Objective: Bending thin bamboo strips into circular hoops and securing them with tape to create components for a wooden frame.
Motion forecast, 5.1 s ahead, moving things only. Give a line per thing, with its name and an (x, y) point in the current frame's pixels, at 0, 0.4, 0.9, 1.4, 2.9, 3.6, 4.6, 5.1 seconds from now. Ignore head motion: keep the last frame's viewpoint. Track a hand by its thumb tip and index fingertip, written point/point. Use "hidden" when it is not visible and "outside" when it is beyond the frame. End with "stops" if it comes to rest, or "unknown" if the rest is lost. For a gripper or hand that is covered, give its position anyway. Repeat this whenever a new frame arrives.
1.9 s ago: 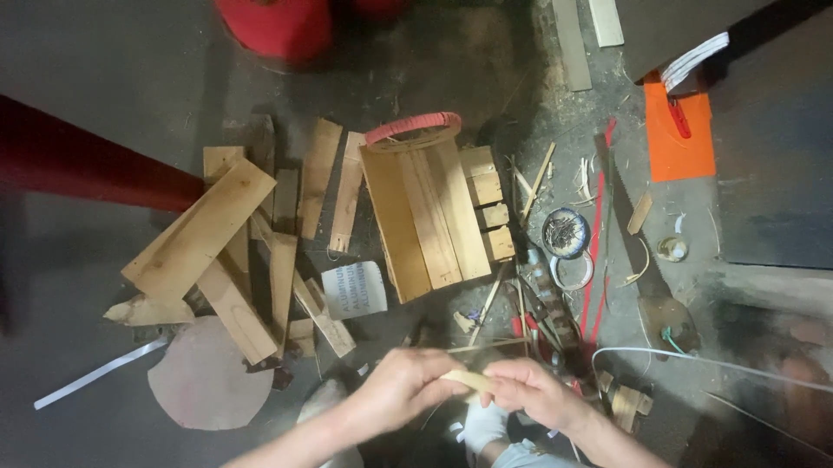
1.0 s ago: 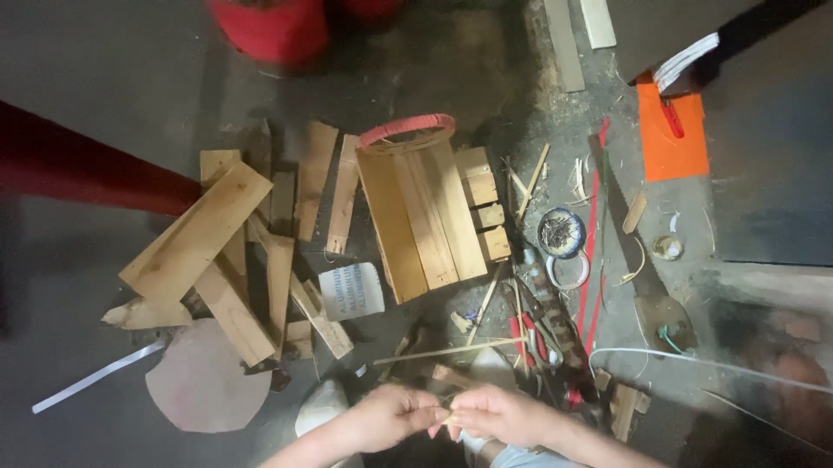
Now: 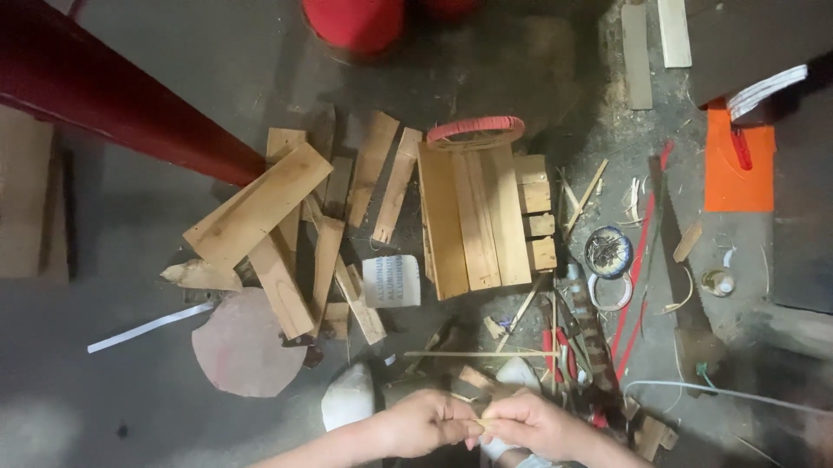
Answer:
bamboo strip hoop: (479, 423) (480, 419) (477, 376) (448, 310) (476, 352) (462, 317) (418, 285) (438, 280)
left hand: (470, 432)/(467, 446) (466, 430)/(466, 448) (458, 367)/(461, 378) (400, 292)/(410, 305) (449, 326)/(452, 350) (421, 295)/(427, 319) (363, 271)/(374, 284) (391, 268)/(401, 283)
right hand: (489, 430)/(488, 443) (487, 425)/(493, 442) (486, 355)/(481, 364) (486, 297)/(469, 269) (477, 312)/(469, 304) (510, 274)/(476, 291) (519, 273)/(489, 259) (449, 350)/(452, 227)

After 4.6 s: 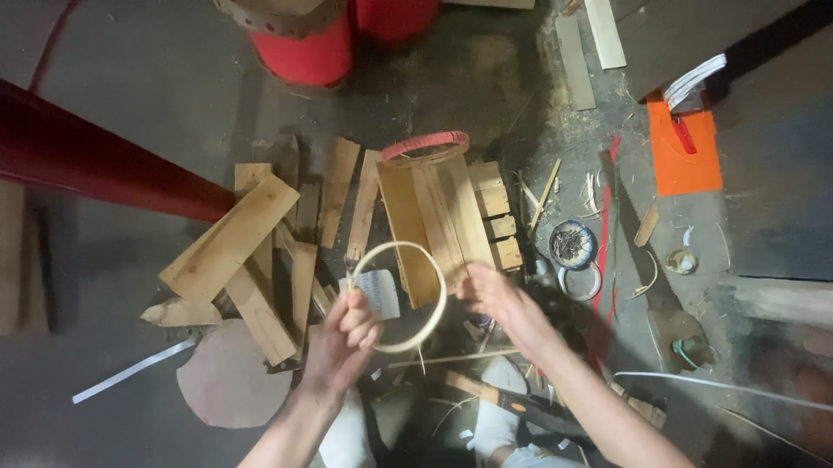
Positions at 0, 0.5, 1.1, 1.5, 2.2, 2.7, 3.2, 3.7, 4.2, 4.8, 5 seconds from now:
bamboo strip hoop: (397, 296) (415, 289) (415, 294) (413, 294) (418, 291) (418, 272) (428, 277) (427, 279) (429, 269) (433, 204) (434, 177)
left hand: (343, 288)/(353, 300) (370, 283)/(380, 296) (369, 287)/(382, 297) (366, 288)/(379, 298) (375, 289)/(389, 298) (372, 270)/(381, 287) (387, 273)/(398, 286) (388, 274)/(399, 282) (391, 265)/(398, 272) (394, 205)/(402, 201) (397, 184)/(403, 178)
right hand: (495, 274)/(467, 264) (433, 357)/(424, 237) (417, 340)/(415, 248) (412, 340)/(419, 246) (420, 338)/(422, 249) (445, 278)/(457, 221) (427, 318)/(414, 239) (429, 312)/(416, 242) (432, 303)/(409, 239) (470, 205)/(466, 191) (464, 176)/(469, 160)

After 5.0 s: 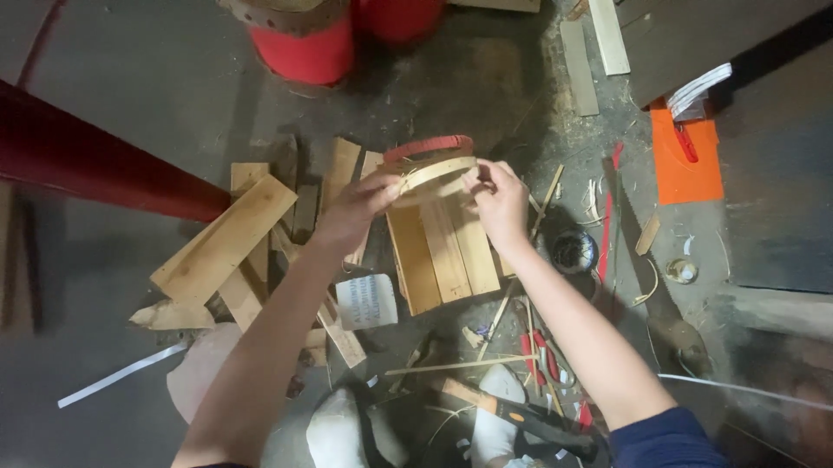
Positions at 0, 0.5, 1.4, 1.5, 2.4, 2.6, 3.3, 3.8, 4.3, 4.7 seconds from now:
bamboo strip hoop: (435, 181) (432, 174) (440, 166) (440, 165) (451, 178) (457, 212) (451, 357) (445, 421) (432, 397) (425, 359)
left hand: (397, 187)/(403, 181) (398, 189)/(407, 183) (415, 165)/(417, 163) (415, 164)/(417, 163) (424, 189)/(426, 185) (430, 224)/(430, 227) (460, 394)/(463, 382) (453, 430)/(458, 438) (435, 421)/(440, 424) (413, 373)/(425, 381)
right hand: (465, 180)/(470, 164) (461, 173)/(467, 167) (458, 169)/(467, 167) (458, 169)/(466, 167) (463, 174)/(473, 170) (468, 206)/(478, 193) (464, 392)/(476, 399) (464, 432)/(472, 447) (464, 376)/(464, 374) (504, 341)/(499, 339)

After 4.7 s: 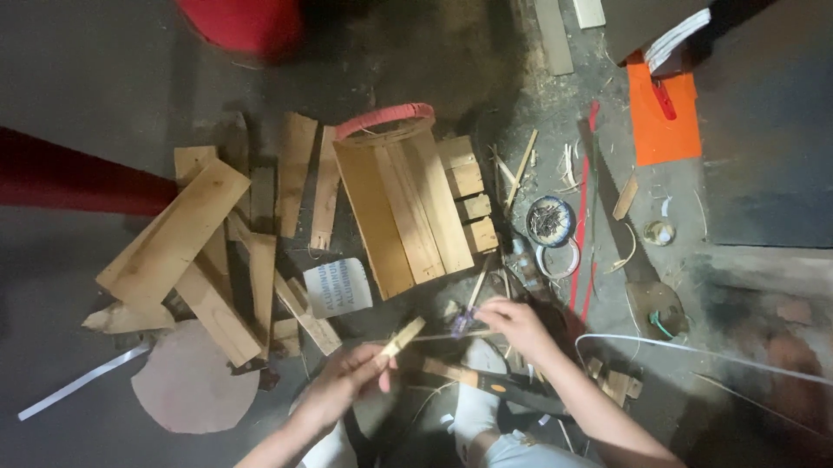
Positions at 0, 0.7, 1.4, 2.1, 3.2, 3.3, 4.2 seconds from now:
bamboo strip hoop: (398, 344) (415, 311) (453, 320) (455, 322) (458, 336) (460, 338) (431, 327)
purple tape strip: (463, 321) (481, 338) (441, 323) (428, 327) (428, 320) (422, 324) (413, 345)
left hand: (386, 360)/(399, 367) (381, 320)/(397, 329) (431, 345)/(448, 348) (428, 341)/(436, 324) (430, 350)/(430, 311) (433, 351)/(433, 322) (412, 338)/(410, 335)
right hand: (480, 318)/(475, 316) (477, 321)/(473, 324) (466, 327)/(451, 319) (455, 336)/(443, 335) (453, 333)/(439, 314) (449, 335)/(439, 319) (455, 341)/(446, 341)

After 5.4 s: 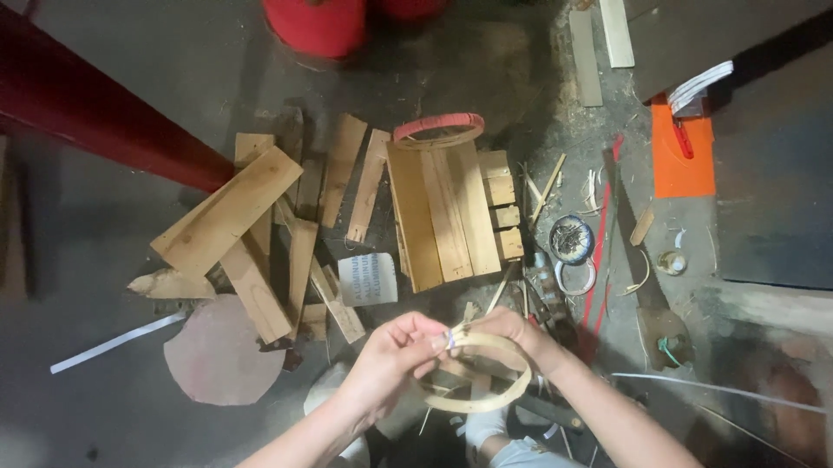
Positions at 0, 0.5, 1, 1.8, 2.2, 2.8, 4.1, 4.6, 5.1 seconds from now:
bamboo strip hoop: (476, 372) (459, 353) (466, 339) (443, 321) (463, 359) (484, 383) (465, 365) (442, 343) (441, 332)
purple tape strip: (449, 341) (440, 306) (445, 302) (437, 318) (465, 357) (464, 371) (439, 325) (421, 328) (435, 328)
left hand: (442, 343)/(446, 339) (432, 329)/(441, 319) (433, 318)/(443, 307) (432, 330)/(436, 324) (457, 362)/(453, 363) (453, 377)/(455, 370) (423, 313)/(425, 317) (410, 302)/(413, 308) (415, 308)/(418, 311)
right hand: (469, 354)/(451, 344) (495, 313)/(477, 303) (446, 332)/(451, 280) (465, 338)/(463, 351) (463, 329)/(471, 343) (483, 323)/(487, 343) (477, 334)/(462, 335) (500, 314)/(482, 302) (440, 335)/(427, 346)

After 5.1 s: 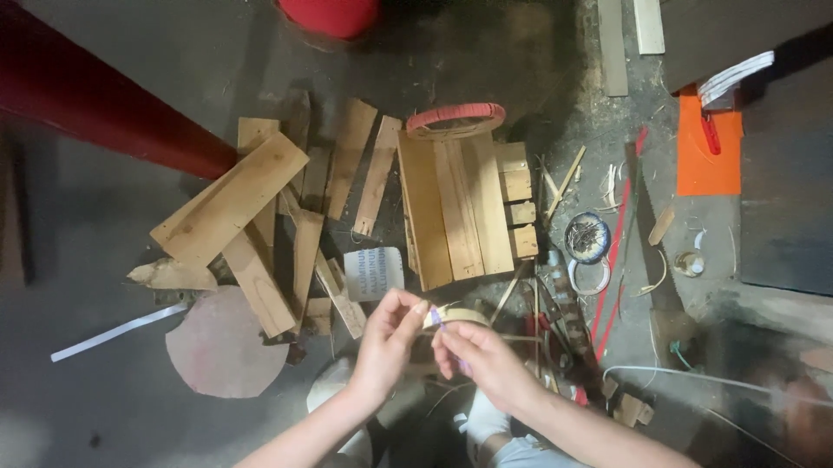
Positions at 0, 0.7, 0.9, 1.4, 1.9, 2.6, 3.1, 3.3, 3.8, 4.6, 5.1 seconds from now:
bamboo strip hoop: (449, 335) (466, 340) (469, 339) (473, 354) (486, 379) (442, 344) (451, 343) (453, 346) (456, 356) (457, 328) (454, 348)
purple tape strip: (442, 330) (462, 338) (463, 339) (469, 350) (476, 376) (429, 296) (436, 303) (438, 307) (449, 331) (452, 332) (453, 348)
left hand: (423, 309)/(426, 312) (448, 338)/(453, 333) (452, 337)/(456, 333) (452, 362)/(457, 350) (466, 383)/(468, 379) (418, 309)/(424, 301) (428, 316)/(434, 308) (430, 321)/(434, 312) (429, 324)/(444, 326) (440, 340)/(451, 326) (439, 357)/(451, 349)
right hand: (447, 337)/(434, 348) (468, 327)/(463, 323) (473, 325)/(465, 318) (474, 333)/(463, 329) (470, 354)/(469, 349) (477, 365)/(461, 340) (438, 324)/(425, 316) (443, 329)/(431, 325) (456, 350)/(445, 357) (461, 347)/(457, 339) (461, 346)/(462, 343)

